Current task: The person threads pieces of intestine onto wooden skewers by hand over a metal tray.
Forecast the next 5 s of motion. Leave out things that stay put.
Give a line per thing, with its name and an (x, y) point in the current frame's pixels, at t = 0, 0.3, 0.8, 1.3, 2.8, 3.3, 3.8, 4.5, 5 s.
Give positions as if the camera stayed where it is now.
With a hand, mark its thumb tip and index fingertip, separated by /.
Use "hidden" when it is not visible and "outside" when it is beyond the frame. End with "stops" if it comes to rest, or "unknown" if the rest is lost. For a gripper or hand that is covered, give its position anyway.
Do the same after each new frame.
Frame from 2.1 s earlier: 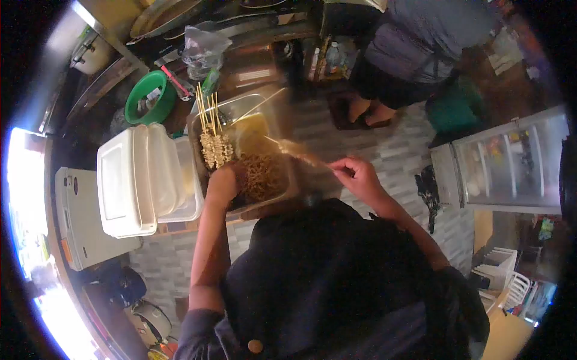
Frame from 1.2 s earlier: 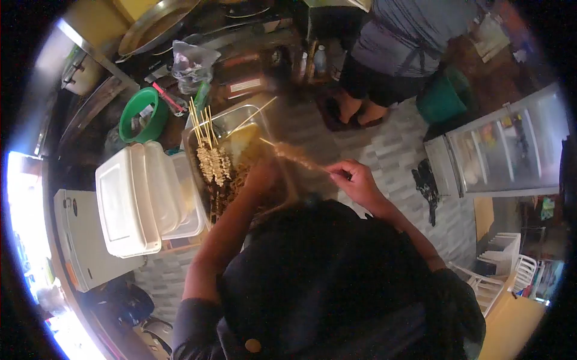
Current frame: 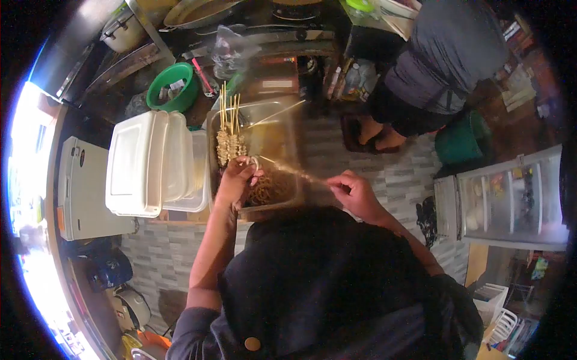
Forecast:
strip of intestine: (253, 165) (254, 163) (254, 160) (255, 158) (265, 156) (260, 152) (264, 168) (266, 169) (273, 172)
left hand: (252, 163)/(251, 160) (258, 184)/(255, 178) (250, 185)/(248, 183) (253, 161)/(254, 157) (262, 159)/(260, 153) (255, 153)/(253, 147) (253, 164)/(257, 162) (260, 168)/(266, 160) (269, 172)/(271, 164)
right hand: (332, 188)/(329, 183) (335, 192)/(332, 187) (332, 196)/(327, 189) (331, 191)/(327, 185) (331, 184)/(326, 173) (332, 182)/(328, 173) (338, 181)/(332, 174) stops

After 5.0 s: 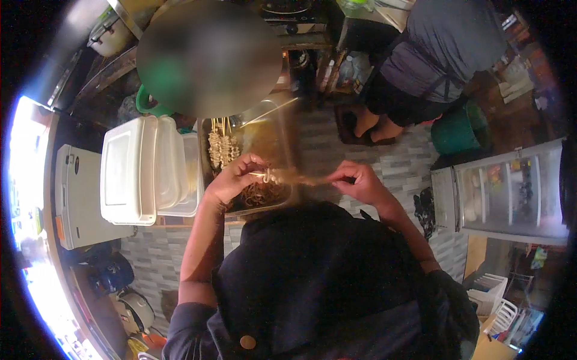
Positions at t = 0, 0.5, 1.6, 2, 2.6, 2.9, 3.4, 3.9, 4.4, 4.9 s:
wooden skewer loaded with intestine: (298, 178) (296, 169) (293, 163) (292, 160) (290, 167) (292, 172) (297, 173) (296, 167) (294, 161) (293, 159)
strip of intestine: (265, 175) (261, 166) (260, 157) (258, 156) (256, 161) (259, 170) (264, 173) (262, 162) (260, 156) (258, 155)
left hand: (262, 175)/(263, 166) (250, 168)/(252, 165) (258, 160)/(254, 158) (249, 162)/(248, 153) (244, 160)/(246, 154) (246, 165)/(248, 162) (255, 170)/(260, 168) (258, 162)/(259, 158) (250, 157)/(253, 153) (247, 155)/(249, 152)
right hand: (335, 185)/(328, 180) (341, 176)/(335, 173) (330, 182)/(324, 173) (334, 177)/(330, 170) (336, 177)/(328, 171) (340, 180)/(331, 175) (344, 178)/(336, 174) (341, 178)/(334, 174) (342, 172)/(335, 167) (342, 170)/(334, 165)

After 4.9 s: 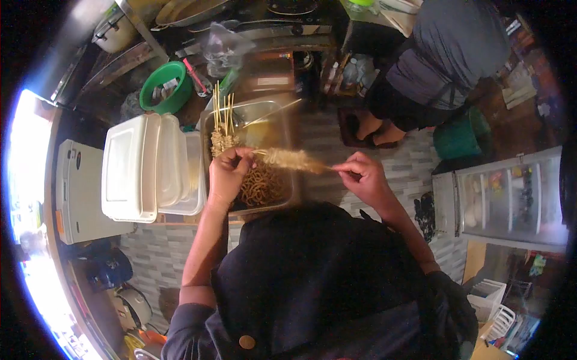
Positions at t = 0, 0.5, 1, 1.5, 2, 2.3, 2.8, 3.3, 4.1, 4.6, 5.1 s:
wooden skewer loaded with intestine: (295, 160) (295, 157) (294, 154) (291, 157) (284, 161) (282, 164) (286, 161) (284, 163) (281, 166) (273, 168) (269, 164)
strip of intestine: (261, 155) (261, 152) (259, 149) (257, 149) (253, 154) (252, 156) (254, 153) (256, 157) (254, 154) (248, 154) (247, 150)
left hand: (249, 155)/(251, 152) (251, 154)/(250, 150) (250, 152)/(247, 148) (247, 152)/(245, 151) (241, 154)/(243, 151) (237, 151)/(239, 146) (239, 150)/(243, 146) (243, 152)/(246, 148) (245, 152)/(244, 154) (257, 154)/(251, 149) (253, 151)/(245, 142)
right hand: (343, 172)/(336, 167) (342, 171)/(336, 166) (341, 171)/(334, 164) (338, 175)/(331, 168) stops

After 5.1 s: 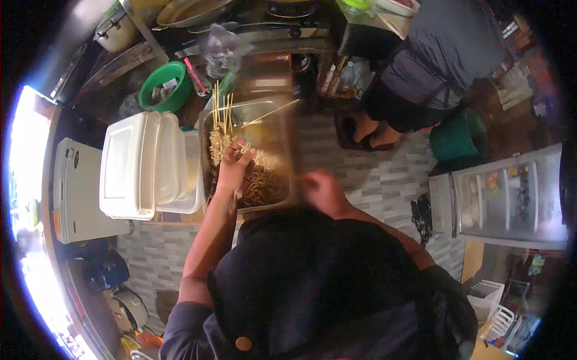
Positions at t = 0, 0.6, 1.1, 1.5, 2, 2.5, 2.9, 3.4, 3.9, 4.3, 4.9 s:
wooden skewer loaded with intestine: (268, 161) (268, 165) (260, 167) (257, 168) (252, 143) (233, 126) (233, 138) stops
mostly bare wooden skewer: hidden hidden hidden hidden hidden hidden hidden hidden (253, 109) (262, 102) (278, 115)
strip of intestine: (246, 148) (244, 150) (240, 162) (235, 166) hidden hidden hidden hidden hidden hidden hidden
left hand: (252, 149)/(244, 141) (258, 152)/(249, 140) (260, 161)/(264, 155) (252, 163)/(253, 157) (218, 200)/(221, 189) (201, 229)/(201, 218) (226, 208)/(224, 196) (248, 195)/(248, 182) (235, 203)/(236, 191) (245, 195)/(247, 185) (266, 180)/(268, 173)
right hand: (306, 185)/(304, 178) (301, 184)/(300, 179) (294, 178)/(291, 171) (287, 177)/(282, 171) (275, 122)/(270, 123) (241, 102)/(239, 104) (242, 100)/(237, 87) (250, 97)/(251, 91) (262, 94)/(266, 91) (277, 108)/(277, 107) (306, 118)/(304, 114)

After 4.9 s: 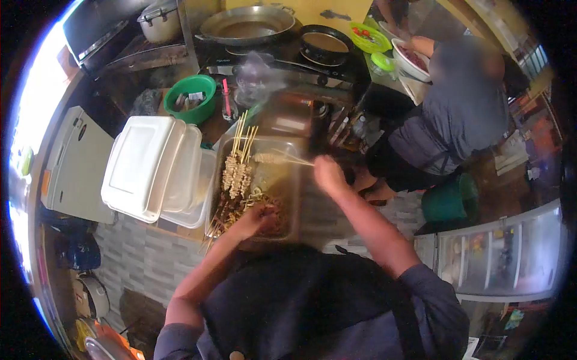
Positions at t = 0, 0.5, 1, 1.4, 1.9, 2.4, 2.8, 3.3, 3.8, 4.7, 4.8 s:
mostly bare wooden skewer: (295, 157) (323, 157) (330, 189) (333, 193) (324, 197) (306, 216) (295, 216) (297, 215) (300, 201) (293, 212) (294, 211)
wooden skewer partly filled with intestine: (282, 160) (265, 187) (257, 178) (291, 153) (294, 153) (286, 154) stops
left hand: (275, 215)/(276, 209) (271, 204)/(272, 199) (267, 189)/(269, 185) (282, 156)/(281, 152) (280, 154)/(282, 151) (257, 217)/(258, 214) (260, 219)/(260, 215) (257, 209)/(259, 196) (256, 201)/(262, 191) (253, 208)/(255, 203) (253, 206)/(253, 202)
right hand: (319, 166)/(318, 162) (345, 170)/(343, 166) (352, 213)/(351, 208) (355, 220)/(354, 214) (346, 221)/(346, 215) (335, 230)/(334, 226) (327, 227)/(325, 223) (330, 226)/(328, 221) (333, 217)/(330, 212) (325, 223)/(323, 219) (325, 223)/(324, 218)

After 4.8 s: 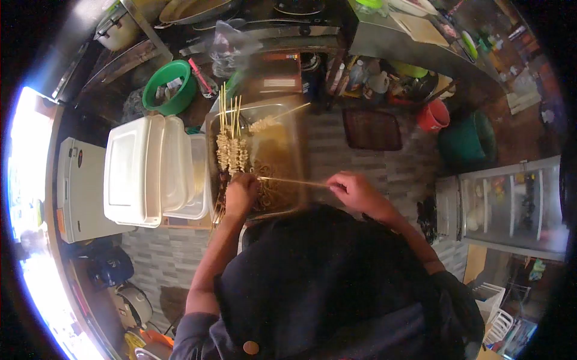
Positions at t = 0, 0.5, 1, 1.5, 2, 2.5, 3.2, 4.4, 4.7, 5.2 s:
mostly bare wooden skewer: (295, 181) (294, 173) (293, 178) (294, 182) (297, 183) (297, 182) (303, 185) (315, 183) (309, 181) (317, 180)
strip of intestine: (256, 179) (259, 174) (257, 171) (256, 170) (260, 171) (258, 170) (263, 175) (278, 178) (274, 177) (276, 172)
left hand: (253, 182)/(252, 177) (257, 172)/(259, 172) (253, 173)/(254, 173) (251, 177)/(249, 176) (255, 175)/(254, 173) (253, 174)/(251, 172) (261, 181)/(259, 178) (267, 183)/(271, 176) (262, 180)/(264, 171) (263, 175)/(263, 169)
right hand: (332, 188)/(330, 183) (334, 184)/(328, 178) (337, 189)/(330, 182) (336, 197)/(329, 189) (335, 199)/(329, 188) (337, 200)/(330, 190) (334, 205)/(331, 198) (360, 189)/(355, 184) (361, 188)/(355, 182) (357, 193)/(354, 187)

